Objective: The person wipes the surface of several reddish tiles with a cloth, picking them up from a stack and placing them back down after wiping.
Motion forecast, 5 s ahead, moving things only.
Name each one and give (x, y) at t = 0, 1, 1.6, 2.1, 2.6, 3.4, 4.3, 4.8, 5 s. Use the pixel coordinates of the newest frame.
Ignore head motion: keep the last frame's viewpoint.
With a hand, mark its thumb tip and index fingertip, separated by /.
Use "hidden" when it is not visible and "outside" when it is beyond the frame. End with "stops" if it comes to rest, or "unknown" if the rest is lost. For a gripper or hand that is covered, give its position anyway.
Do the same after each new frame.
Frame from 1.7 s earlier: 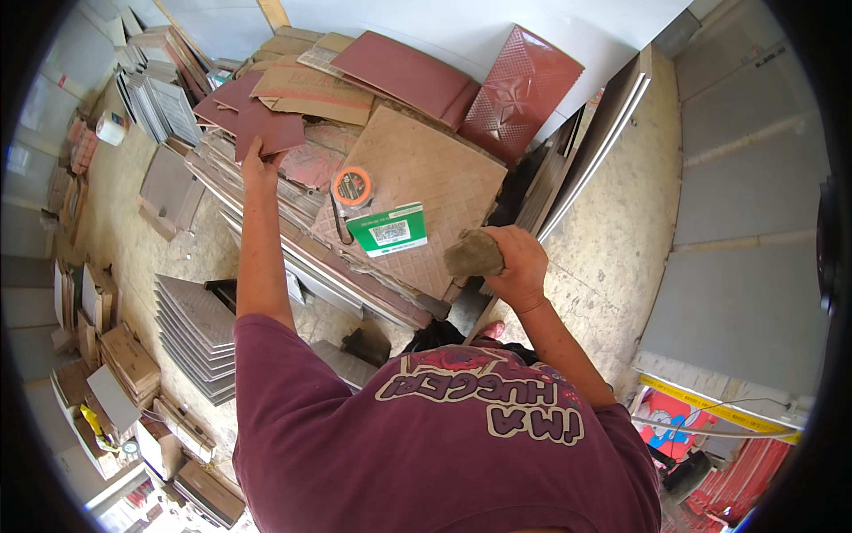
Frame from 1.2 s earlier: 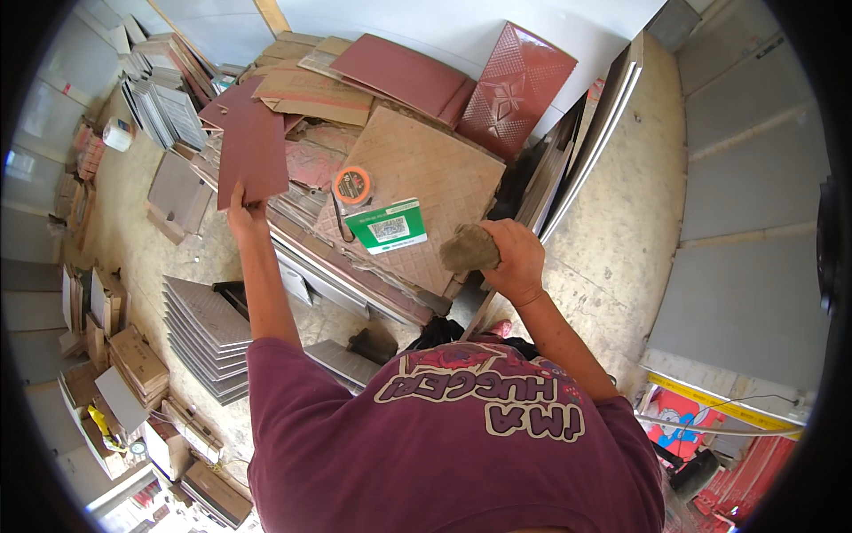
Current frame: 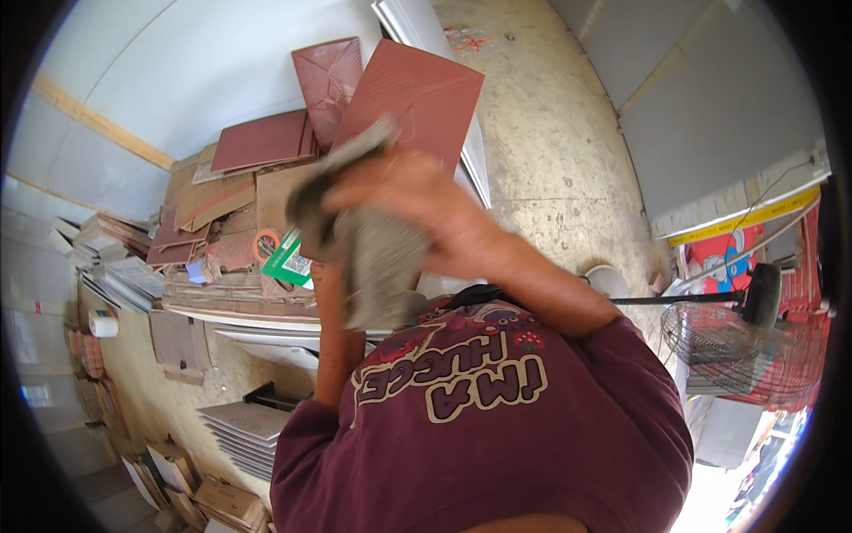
reddish embossed tile: (403, 123) hidden (406, 204) (413, 186) (388, 163) (402, 160) (402, 172) stops
gray-brown cloth: (359, 227) (395, 230) (410, 130) (414, 110) (434, 141) (400, 159) (394, 160) (370, 152) (421, 79)
right hand: (389, 245)/(355, 199) (420, 262)/(382, 241) (414, 179)/(391, 121) (429, 138)/(411, 79) (432, 201)/(425, 139) (405, 211)/(376, 163) (401, 212)/(371, 160) (384, 179)/(355, 132) (429, 111)/(429, 47)

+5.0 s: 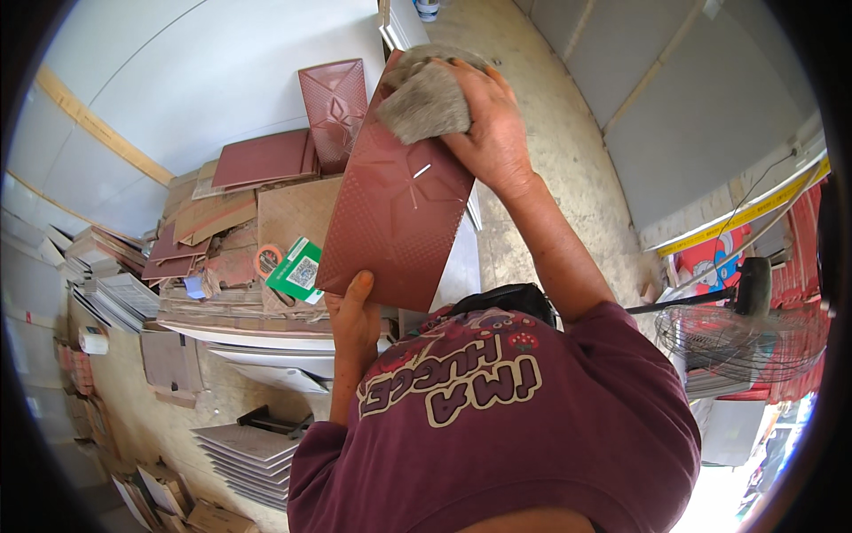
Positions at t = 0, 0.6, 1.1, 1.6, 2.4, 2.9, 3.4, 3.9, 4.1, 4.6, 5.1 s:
reddish embossed tile: (407, 187) (360, 153) (390, 149) (380, 163) (380, 204) (423, 205) (380, 200) (370, 183) (369, 170) (349, 188) (343, 186)
gray-brown cloth: (429, 96) (389, 228) (447, 179) (473, 172) (407, 187) (353, 240) (484, 148) (518, 167) (391, 242) (431, 175) (427, 158)
left hand: (365, 275)/(347, 241) (347, 246)/(335, 222) (379, 256)/(361, 224) (316, 228)/(344, 186) (379, 247)/(357, 211) (386, 249)/(360, 218) (361, 244)/(343, 215) (361, 237)/(345, 205) (336, 240)/(347, 212) (331, 242)/(328, 208) (326, 243)/(322, 207)
right hand: (435, 126)/(437, 67) (408, 256)/(389, 197) (430, 196)/(436, 161) (475, 206)/(456, 152) (415, 205)/(403, 141) (372, 271)/(326, 224) (475, 171)/(491, 124) (496, 183)/(511, 136) (411, 259)/(373, 230) (429, 216)/(428, 154) (433, 202)/(434, 128)

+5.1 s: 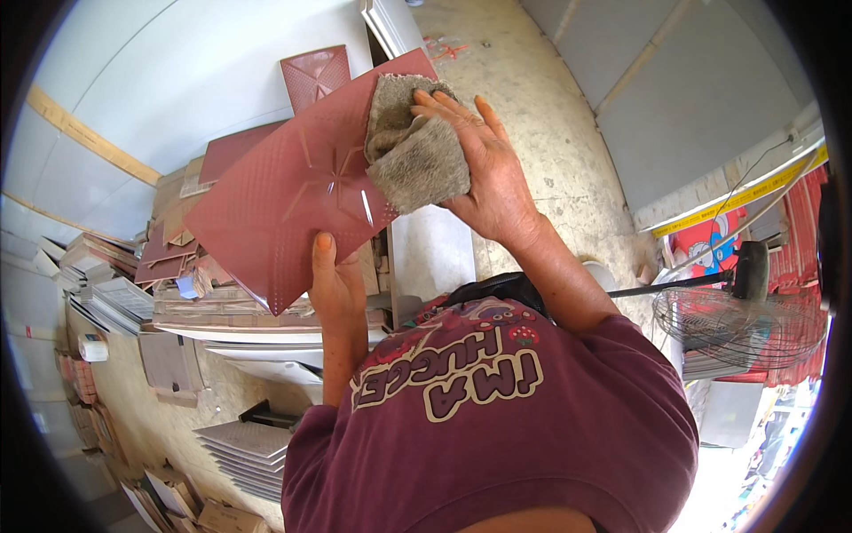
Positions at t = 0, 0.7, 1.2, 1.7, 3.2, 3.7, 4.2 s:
reddish embossed tile: (328, 177) (327, 177) (327, 178) (319, 185) (319, 174) (350, 172) (398, 152)
gray-brown cloth: (414, 144) (402, 189) (411, 162) (430, 156) (468, 161) (447, 191) (477, 173)
left hand: (313, 237)/(307, 200) (312, 238)/(303, 206) (310, 238)/(306, 205) (308, 241)/(290, 207) (305, 228)/(293, 197) (400, 232)/(381, 200) (349, 285)/(339, 221)
right hand: (422, 190)/(420, 112) (423, 232)/(396, 159) (415, 208)/(404, 135) (443, 172)/(438, 127) (469, 152)/(460, 138) (442, 160)/(420, 156) (478, 143)/(460, 135)

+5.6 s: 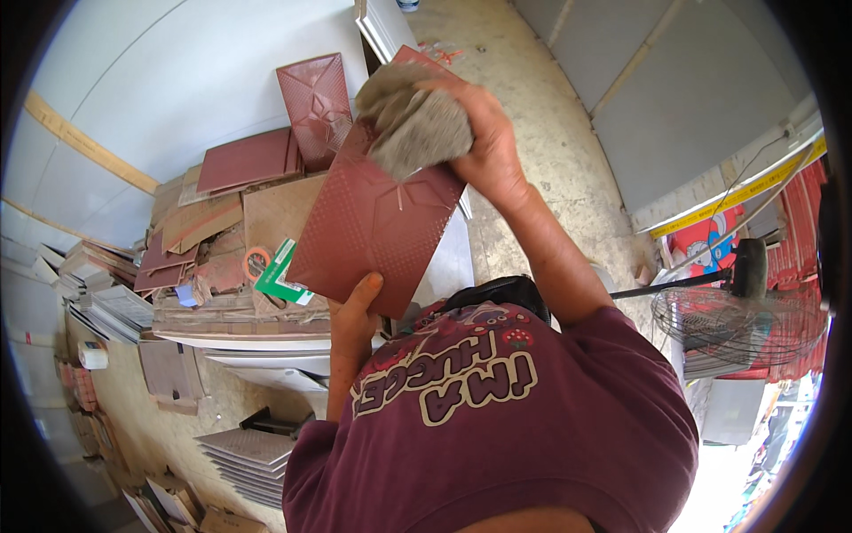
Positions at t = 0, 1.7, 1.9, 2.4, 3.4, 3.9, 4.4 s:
reddish embossed tile: (391, 193) (392, 191) (370, 169) (395, 190) (401, 197) (398, 200) (391, 189)
gray-brown cloth: (414, 120) (462, 123) (407, 215) (442, 129) (431, 85) (383, 160) (430, 103)
left hand: (375, 277)/(347, 237) (371, 275)/(354, 240) (362, 268)/(352, 237) (375, 276)/(353, 240) (382, 282)/(365, 246) (384, 282)/(360, 240) (373, 277)/(351, 239)
right hand: (422, 138)/(420, 94) (465, 143)/(470, 99) (430, 239)/(414, 198) (450, 149)/(451, 83) (451, 102)/(443, 52) (416, 188)/(390, 127) (450, 124)/(447, 75)

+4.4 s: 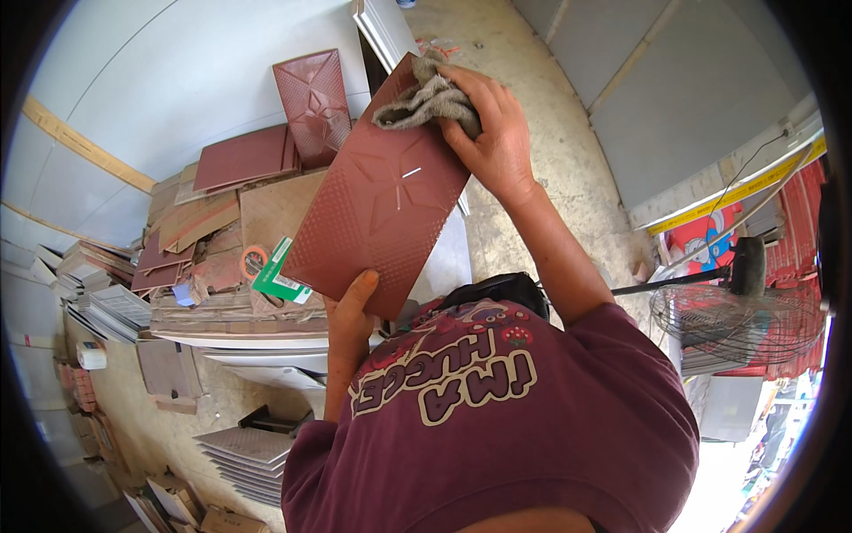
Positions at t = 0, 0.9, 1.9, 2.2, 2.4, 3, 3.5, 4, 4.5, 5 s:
reddish embossed tile: (389, 187) (384, 185) (397, 203) (386, 192) (368, 174) (360, 173) (355, 159) (388, 161) (374, 173) (348, 222)
gray-brown cloth: (429, 100) (453, 95) (446, 104) (430, 141) (385, 219) (412, 159) (440, 177) (467, 164) (453, 176) (422, 189)
left hand: (371, 276)/(349, 237) (367, 276)/(347, 241) (380, 279)/(366, 248) (369, 274)/(355, 245) (362, 267)/(341, 236) (355, 261)/(336, 231) (369, 256)/(352, 230) (419, 293)/(409, 260) (295, 270)/(343, 223) (325, 268)/(329, 239)
right hand: (449, 120)/(446, 71) (468, 128)/(465, 70) (457, 124)/(464, 81) (451, 169)/(447, 116) (415, 238)/(392, 185) (434, 189)/(425, 134) (424, 191)/(421, 157) (451, 177)/(434, 151) (441, 196)/(430, 160) (414, 215)/(401, 181)

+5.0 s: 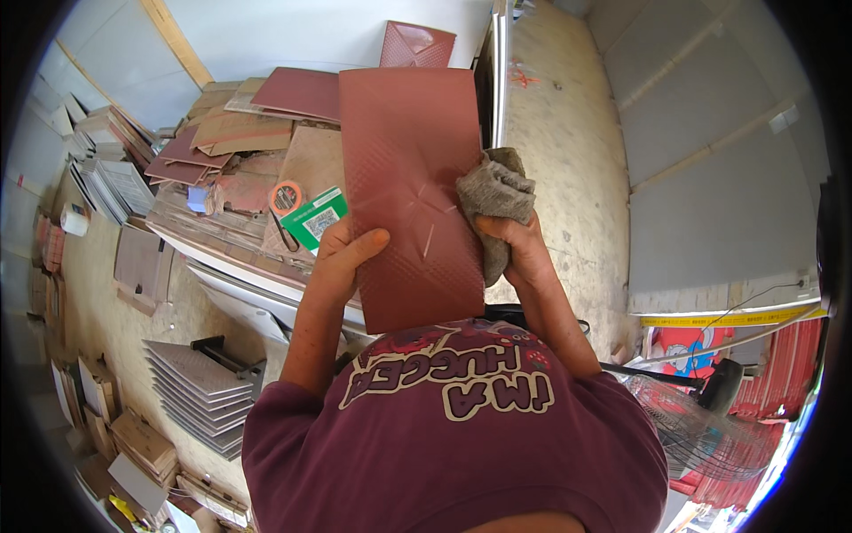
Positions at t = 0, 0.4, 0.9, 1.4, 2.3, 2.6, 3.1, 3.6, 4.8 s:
reddish embossed tile: (415, 200) (293, 154) (249, 124) (285, 106) (299, 104) (301, 107) (300, 105) (301, 99) (305, 95)
gray-brown cloth: (495, 200) (430, 180) (391, 199) (392, 202) (393, 206) stops
left hand: (377, 234)/(390, 208) (246, 175)/(256, 151) (225, 130)/(228, 123) (276, 107)/(275, 107) (291, 112)/(296, 119) (298, 118)/(304, 127) (298, 120)/(304, 127) (303, 119)/(305, 122) (314, 123)/(311, 103)
right hand: (479, 221)/(477, 183) (417, 206)/(427, 164) (394, 216)/(403, 177) (393, 219)/(403, 178) (398, 224)/(405, 180) stops

